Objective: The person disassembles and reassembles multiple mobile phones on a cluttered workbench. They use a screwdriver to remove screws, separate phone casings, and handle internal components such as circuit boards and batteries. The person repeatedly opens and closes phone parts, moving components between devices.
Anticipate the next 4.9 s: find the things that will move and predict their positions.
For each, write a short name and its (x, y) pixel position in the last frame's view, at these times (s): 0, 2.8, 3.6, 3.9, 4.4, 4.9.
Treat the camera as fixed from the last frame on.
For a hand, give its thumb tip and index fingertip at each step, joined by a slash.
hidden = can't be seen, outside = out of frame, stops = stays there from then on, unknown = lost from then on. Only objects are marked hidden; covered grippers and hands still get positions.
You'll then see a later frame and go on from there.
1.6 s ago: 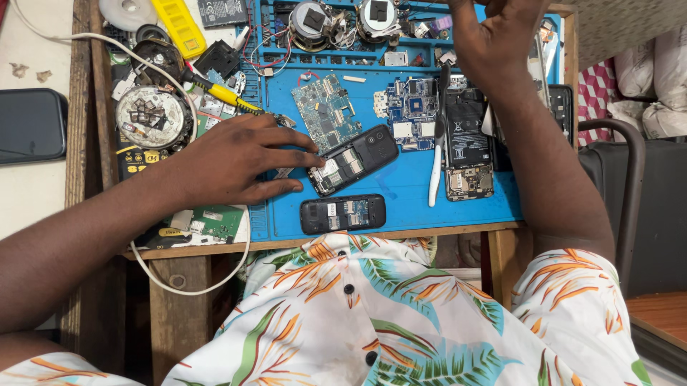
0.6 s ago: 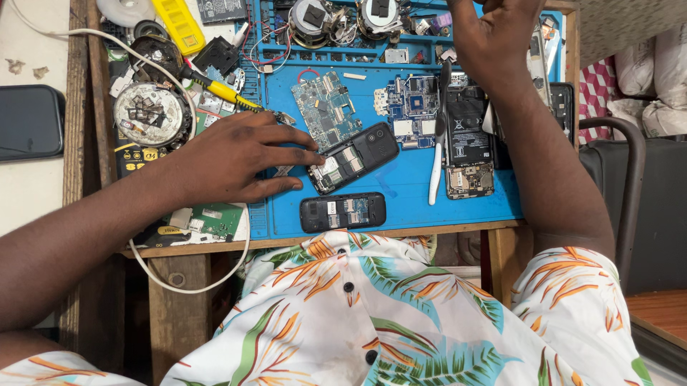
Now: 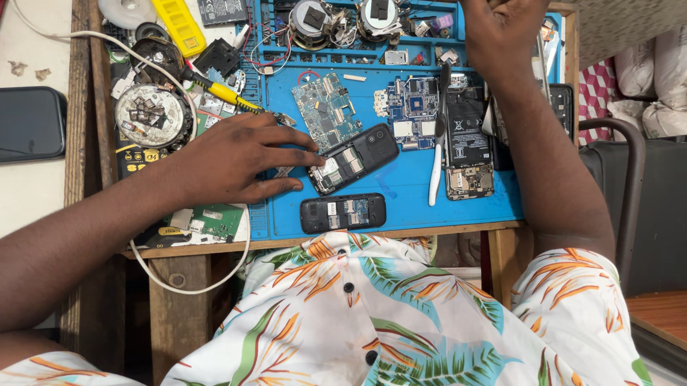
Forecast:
green and black screwdriver: hidden (413, 10) (417, 11) (424, 15) (439, 24) (421, 78)
right hand: outside/(483, 3) outside outside unknown

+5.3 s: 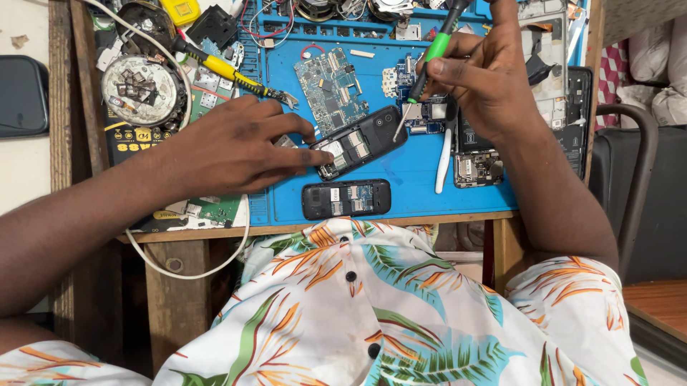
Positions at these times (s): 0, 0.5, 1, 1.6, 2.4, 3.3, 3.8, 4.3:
green and black screwdriver: (432, 58) (429, 68) (416, 77) (413, 77) (416, 75) (425, 78) (427, 79) (423, 87)
black phone with open back and silver SIM slots: (359, 143) (344, 148) stops
left hand: (296, 177)/(324, 159) (303, 189)/(300, 162) (304, 189)/(292, 164) stops
right hand: (440, 65)/outside (432, 74)/outside (420, 84)/(439, 12) (422, 83)/outside (421, 83)/outside (428, 87)/outside (424, 92)/(457, 13) (420, 97)/(451, 35)

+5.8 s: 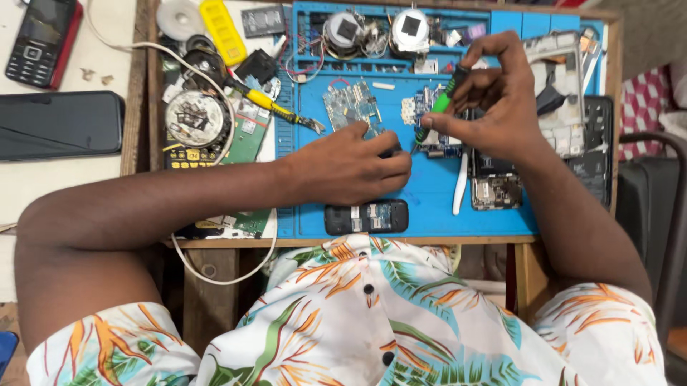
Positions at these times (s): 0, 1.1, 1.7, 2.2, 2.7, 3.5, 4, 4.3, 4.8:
green and black screwdriver: (439, 105) (444, 110) (439, 115) (436, 122) (433, 147) (429, 152) (421, 154) (424, 149) (426, 150)
left hand: (386, 188)/(396, 170) (383, 176)/(398, 164) (382, 176)/(397, 161) stops
right hand: (429, 114)/(472, 63) (440, 123)/(471, 70) (434, 131)/(470, 84) (432, 140)/(469, 91) (430, 164)/(457, 128) (418, 167)/(445, 138) (413, 169)/(437, 143) (416, 166)/(445, 134) (412, 165)/(449, 137)

